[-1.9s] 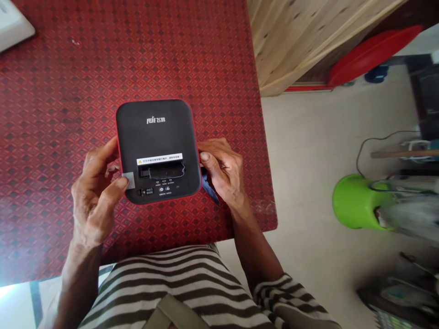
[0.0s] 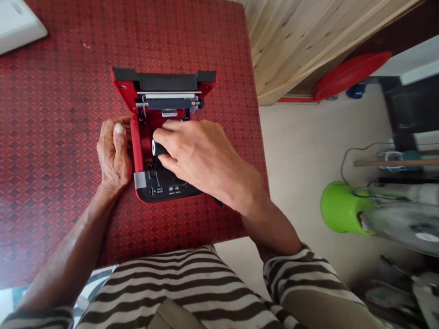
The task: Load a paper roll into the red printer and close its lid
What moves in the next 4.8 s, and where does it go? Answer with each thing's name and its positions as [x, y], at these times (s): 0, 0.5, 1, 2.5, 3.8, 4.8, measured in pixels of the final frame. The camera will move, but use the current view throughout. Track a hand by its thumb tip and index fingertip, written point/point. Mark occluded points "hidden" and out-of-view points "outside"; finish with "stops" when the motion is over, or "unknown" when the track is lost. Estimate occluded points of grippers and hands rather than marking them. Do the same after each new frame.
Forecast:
black paper roll with white end: [161, 148] [225, 113] [206, 124] stops
black paper roll with white end: hidden [207, 166] [207, 166] hidden [173, 148] [172, 149]
left hand: [120, 129]/[133, 122] [124, 130]/[137, 127] [129, 131]/[137, 136] [125, 132]/[133, 144] [176, 204]/[175, 165] [168, 209]/[183, 182]
right hand: [163, 148]/[157, 145] [220, 114]/[225, 107] [205, 136]/[210, 120] unknown

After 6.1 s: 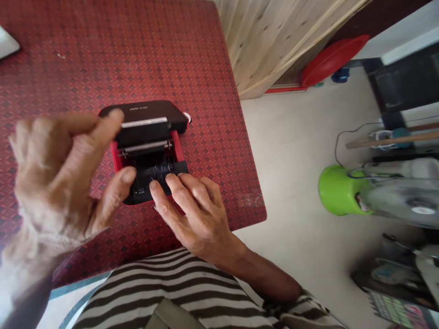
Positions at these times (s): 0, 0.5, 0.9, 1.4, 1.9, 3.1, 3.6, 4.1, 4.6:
black paper roll with white end: [147, 162] hidden hidden hidden hidden [146, 150] [146, 150] [169, 142] [201, 133]
left hand: [135, 182]/[118, 114] [150, 205]/[143, 160] [141, 210]/[141, 164] [102, 159]/[110, 165] [118, 181]/[117, 174] [120, 181]/[116, 176] [103, 157]/[108, 173] [105, 154]/[109, 174] [107, 154]/[107, 177]
right hand: [161, 205]/[152, 185] [165, 204]/[155, 186] [173, 201]/[172, 183] [190, 152]/[186, 166] [185, 156]/[187, 172] [185, 157]/[183, 172] [169, 147]/[157, 147] unknown

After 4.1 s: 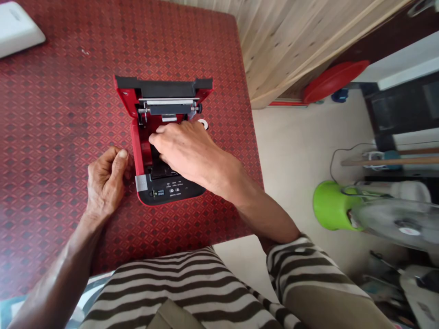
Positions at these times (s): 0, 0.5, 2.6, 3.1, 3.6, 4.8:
black paper roll with white end: [202, 125] [202, 125] [190, 157] [160, 148] [162, 149] [173, 155]
black paper roll with white end: [195, 147] [231, 141] [210, 158] stops

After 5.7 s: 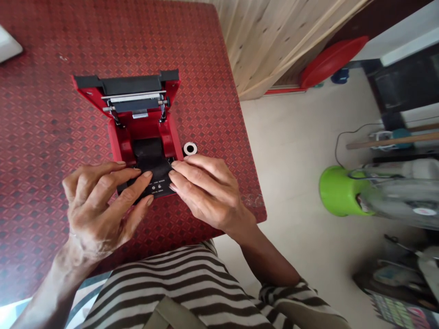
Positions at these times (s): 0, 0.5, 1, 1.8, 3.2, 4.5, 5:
left hand: [145, 195]/[151, 178] [145, 199]/[156, 180] [137, 167]/[78, 74] [146, 197]/[145, 159] [122, 180]/[110, 180] [85, 115]/[117, 120] [99, 118]/[114, 137]
right hand: [176, 185]/[171, 179] [159, 198]/[153, 182] [158, 198]/[153, 184] [157, 200]/[154, 183] [209, 128]/[201, 144] unknown

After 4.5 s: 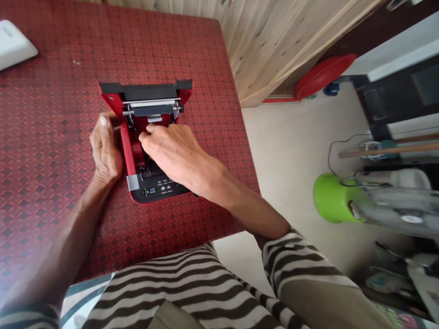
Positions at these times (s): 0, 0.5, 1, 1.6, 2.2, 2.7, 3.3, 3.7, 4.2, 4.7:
black paper roll with white end: hidden [165, 154] [197, 118] [191, 122] stops
black paper roll with white end: [199, 155] [199, 155] [199, 155] [199, 155] [217, 148] [150, 149] [150, 156] [154, 152] [160, 153] [161, 154]
left hand: [105, 116]/[130, 122] [117, 120]/[126, 138] [119, 118]/[124, 140] [118, 115]/[122, 139] [116, 120]/[123, 141] [114, 121]/[123, 141] [115, 121]/[122, 142] [115, 121]/[122, 141] [97, 112]/[124, 116] [60, 88]/[113, 68]

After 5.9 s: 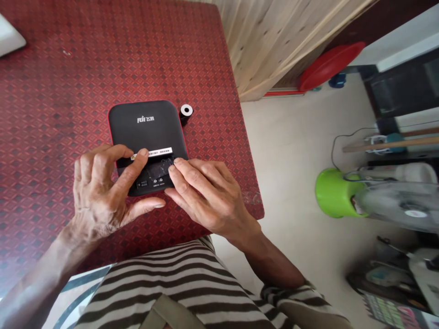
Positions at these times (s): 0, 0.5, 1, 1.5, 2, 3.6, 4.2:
left hand: [158, 199]/[151, 151] [107, 170]/[98, 150] [116, 172]/[114, 161] [115, 174]/[114, 163] [114, 178]/[116, 170] [124, 170]/[117, 179] [87, 129]/[84, 144]
right hand: [172, 191]/[169, 171] [197, 166]/[197, 172] [176, 160]/[168, 160] [173, 166]/[175, 168] [180, 176]/[178, 177] [186, 182]/[184, 173] [155, 141]/[147, 144]

